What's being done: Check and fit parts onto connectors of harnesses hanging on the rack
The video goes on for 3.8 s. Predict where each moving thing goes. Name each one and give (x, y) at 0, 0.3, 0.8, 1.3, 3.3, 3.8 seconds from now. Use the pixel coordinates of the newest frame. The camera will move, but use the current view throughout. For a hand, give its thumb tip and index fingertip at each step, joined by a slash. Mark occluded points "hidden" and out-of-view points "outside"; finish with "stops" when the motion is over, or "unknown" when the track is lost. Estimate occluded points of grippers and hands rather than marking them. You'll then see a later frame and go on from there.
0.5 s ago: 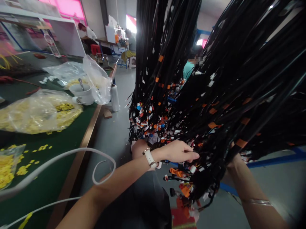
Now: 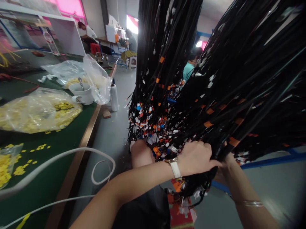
black wire harness with orange tape and connectors: (234, 141) (234, 142) (231, 142) (228, 139) (254, 151) (249, 149)
left hand: (222, 162)/(206, 151) (213, 158)/(206, 151) (213, 161)/(207, 159) (203, 158)/(185, 160) (199, 216)/(187, 197) (198, 204)/(199, 213)
right hand: (214, 136)/(211, 139) (216, 134)/(212, 139) (210, 144)/(207, 137) (208, 139)/(207, 139) (242, 149)/(210, 138) (240, 147)/(210, 137)

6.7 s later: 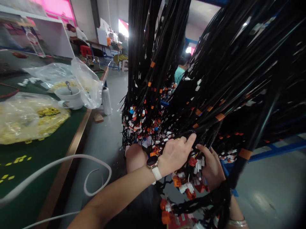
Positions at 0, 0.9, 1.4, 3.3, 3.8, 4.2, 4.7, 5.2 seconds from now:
black wire harness with orange tape and connectors: (245, 154) (243, 153) (240, 152) (267, 163) (280, 166) (269, 162) (258, 158) (257, 157)
black wire harness with orange tape and connectors: (213, 135) (214, 136) (212, 137) (236, 128) (234, 132) (227, 131) (219, 137) (216, 136)
left hand: (192, 148)/(194, 134) (187, 128)/(181, 119) (203, 160)/(190, 155) (172, 125)/(164, 127) (172, 126)/(165, 129) (178, 133)/(175, 135) (201, 172)/(198, 141) (183, 154)/(184, 140)
right hand: (195, 152)/(193, 145) (205, 148)/(199, 146) (194, 150)/(196, 142) (222, 157)/(224, 156) (238, 160)/(223, 160) (217, 163)/(211, 147) (210, 161)/(208, 146) (209, 157)/(205, 146)

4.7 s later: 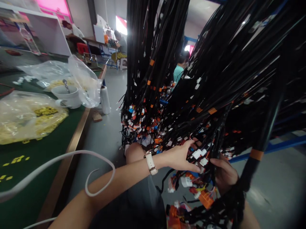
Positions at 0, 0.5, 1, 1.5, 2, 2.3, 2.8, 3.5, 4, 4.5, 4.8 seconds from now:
black wire harness with orange tape and connectors: (257, 155) (255, 154) (253, 153) (247, 151) (238, 148) (238, 150) (216, 138) (204, 123) (189, 117) (188, 117) (181, 120)
black wire harness with orange tape and connectors: (219, 135) (216, 134) (212, 134) (213, 134) (211, 131) (208, 132) hidden hidden hidden hidden hidden
left hand: (201, 169)/(198, 139) (183, 152)/(184, 138) (182, 148)/(183, 138) (193, 159)/(194, 170) (186, 150)/(194, 168) (187, 160)/(185, 156) (193, 195)/(187, 185) (161, 174)/(163, 173) (152, 138)/(152, 145) (151, 126)/(153, 125) (145, 149)/(148, 149)
right hand: (210, 159)/(207, 144) (209, 155)/(205, 144) (208, 157)/(205, 142) (209, 156)/(208, 143) (206, 149)/(206, 140) (218, 148)/(214, 139) (214, 147)/(201, 143) (175, 181)/(163, 148) (159, 141)/(154, 141) (160, 134)/(158, 138) (159, 132)/(159, 143)

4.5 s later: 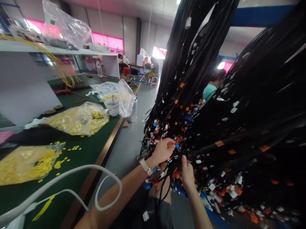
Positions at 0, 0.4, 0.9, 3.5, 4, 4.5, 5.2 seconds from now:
black wire harness with orange tape and connectors: (219, 144) (211, 145) (205, 143) (206, 137) (213, 142) (209, 142) (204, 143)
left hand: (174, 145)/(176, 144) (164, 168)/(167, 169) (179, 208)/(182, 205) unknown
right hand: (183, 156)/(179, 159) (182, 153)/(180, 166) (167, 154)/(170, 152) (171, 150)/(176, 145) (176, 155)/(180, 153) unknown

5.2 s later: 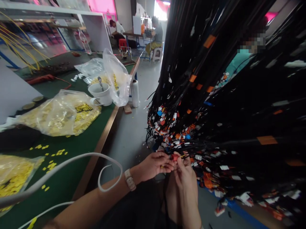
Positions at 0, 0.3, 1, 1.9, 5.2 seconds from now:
black wire harness with orange tape and connectors: (237, 144) (237, 146) (234, 148) (232, 149) (227, 152)
left hand: (169, 159)/(170, 160) (169, 159)/(171, 158) (172, 163)/(172, 164) (172, 167)/(172, 166) (157, 167)/(151, 165)
right hand: (178, 158)/(180, 157) (180, 160)/(180, 159) (177, 166)/(179, 168) unknown

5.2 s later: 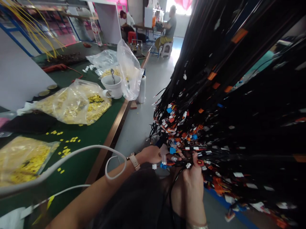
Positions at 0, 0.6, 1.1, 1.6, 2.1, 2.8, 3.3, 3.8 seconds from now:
black wire harness with orange tape and connectors: (241, 156) (245, 157) (245, 159) (246, 159) (246, 160) (243, 156) (243, 156) (245, 157)
left hand: (164, 163)/(159, 161) (167, 167)/(160, 171) (166, 170)/(161, 168) (171, 167)/(168, 165) (179, 169)/(181, 167) (168, 144)/(161, 148) (169, 146)/(164, 151) (175, 163)/(173, 161)
right hand: (194, 151)/(191, 150) (195, 152)/(187, 146) (196, 154)/(188, 147) (198, 157)/(192, 151) (193, 157)/(188, 150) (182, 157)/(185, 155) (179, 161)/(183, 159) (181, 160)/(180, 159)

